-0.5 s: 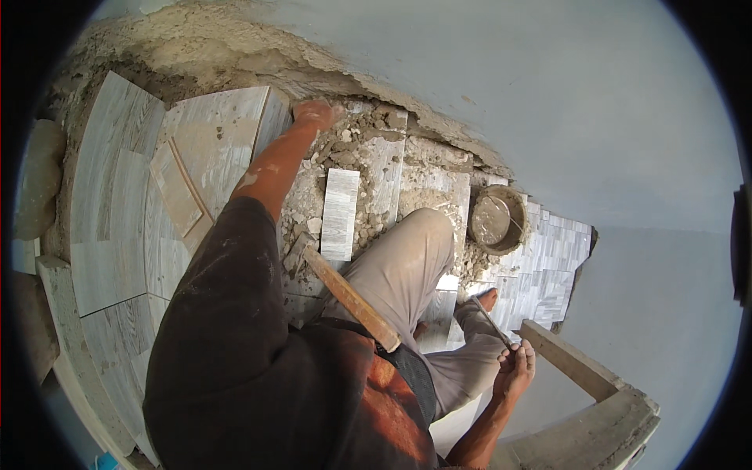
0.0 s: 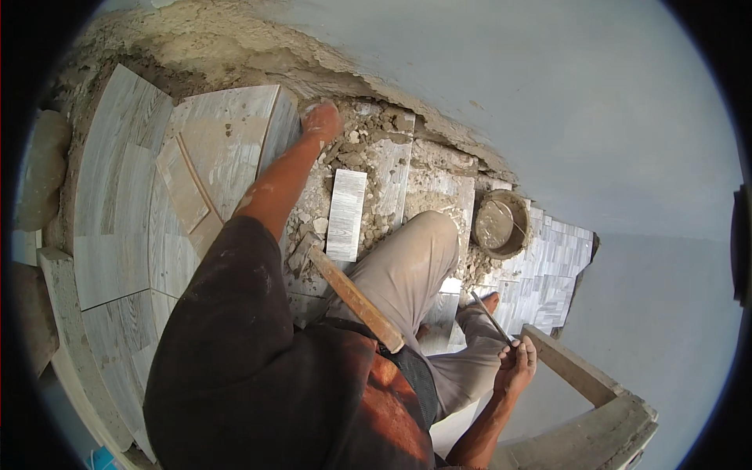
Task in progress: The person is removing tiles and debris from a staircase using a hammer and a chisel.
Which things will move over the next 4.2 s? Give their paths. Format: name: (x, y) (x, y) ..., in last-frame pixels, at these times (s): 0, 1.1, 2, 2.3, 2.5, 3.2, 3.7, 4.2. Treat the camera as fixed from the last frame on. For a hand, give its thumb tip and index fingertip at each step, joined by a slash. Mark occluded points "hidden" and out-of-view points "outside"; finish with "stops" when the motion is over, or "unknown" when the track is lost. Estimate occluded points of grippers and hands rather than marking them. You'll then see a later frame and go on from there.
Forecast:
metal chisel: (493, 321) (501, 323) (450, 268) (321, 233) hidden hidden hidden hidden
narrow cut tile piece: (345, 215) (345, 215) (345, 215) (345, 215) (345, 215) (341, 206) (409, 221) (387, 269)
left hand: (338, 122)/(330, 118) (335, 99)/(323, 97) (359, 97)/(356, 102) (315, 116)/(324, 119) (309, 174)/(308, 172) (328, 163)/(320, 159) (379, 156)/(385, 149) (357, 217)/(413, 199)
right hand: (525, 345)/(525, 339) (532, 348)/(533, 339) (484, 291)/(482, 279) (327, 243)/(322, 230) (291, 263)/(282, 248) (497, 331)/(500, 324) (509, 315)/(502, 285) (392, 313)/(429, 265)

